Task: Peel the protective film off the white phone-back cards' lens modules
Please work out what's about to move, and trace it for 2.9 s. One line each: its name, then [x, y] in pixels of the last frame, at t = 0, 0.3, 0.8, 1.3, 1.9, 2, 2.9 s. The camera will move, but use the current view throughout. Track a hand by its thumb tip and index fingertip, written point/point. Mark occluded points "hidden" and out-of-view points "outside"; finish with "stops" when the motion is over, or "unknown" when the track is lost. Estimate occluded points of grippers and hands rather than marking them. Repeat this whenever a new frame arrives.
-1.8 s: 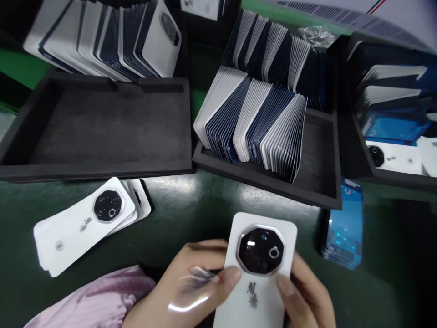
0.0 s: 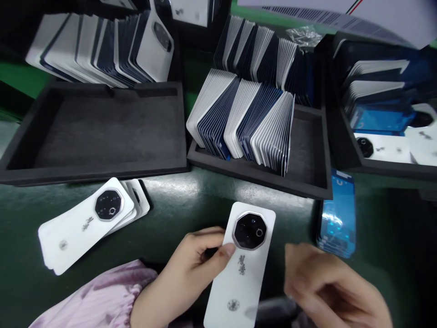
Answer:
white phone-back card: [241, 267] [243, 268] [244, 270] [241, 264] [246, 245] [245, 240] [248, 242]
white phone-back card: [85, 225] [85, 225] [85, 225] [85, 225] [85, 225] [85, 225] [150, 234]
clear protective film: [256, 242] [252, 241] [254, 234] [250, 229] [248, 206] [243, 206] [247, 208]
left hand: [237, 244]/[236, 271] [240, 245]/[247, 268] [240, 243]/[254, 267] [235, 244]/[239, 276] [213, 233]/[226, 216] [173, 224]/[184, 199] [176, 244]/[138, 204]

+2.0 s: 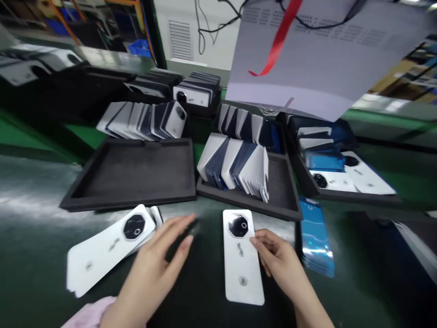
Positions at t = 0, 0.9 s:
white phone-back card: [111, 247] [169, 247]
left hand: [189, 235]/[195, 218] [188, 256]/[161, 223]
right hand: [249, 233]/[250, 242] [242, 256]/[235, 248]

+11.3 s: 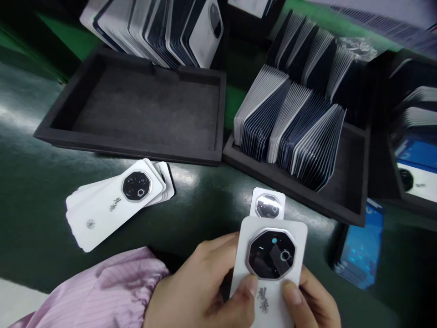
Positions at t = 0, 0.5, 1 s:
white phone-back card: [265, 293] [256, 262] [263, 266]
left hand: [258, 279]/[290, 277] [252, 255]/[251, 265] [261, 247]/[261, 264]

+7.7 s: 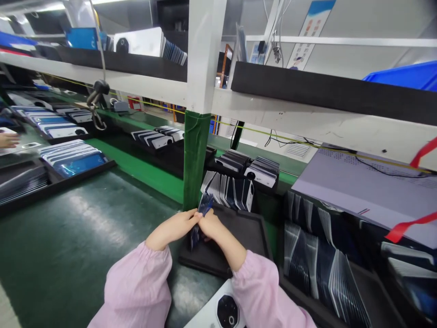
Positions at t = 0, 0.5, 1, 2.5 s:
white phone-back card: [213, 319] [213, 319] [213, 319] outside
left hand: [205, 219]/[206, 216] [200, 234]/[201, 228] [193, 231]/[187, 209] outside
right hand: [192, 212]/[195, 210] [194, 217]/[197, 221] [213, 224]/[215, 221] outside

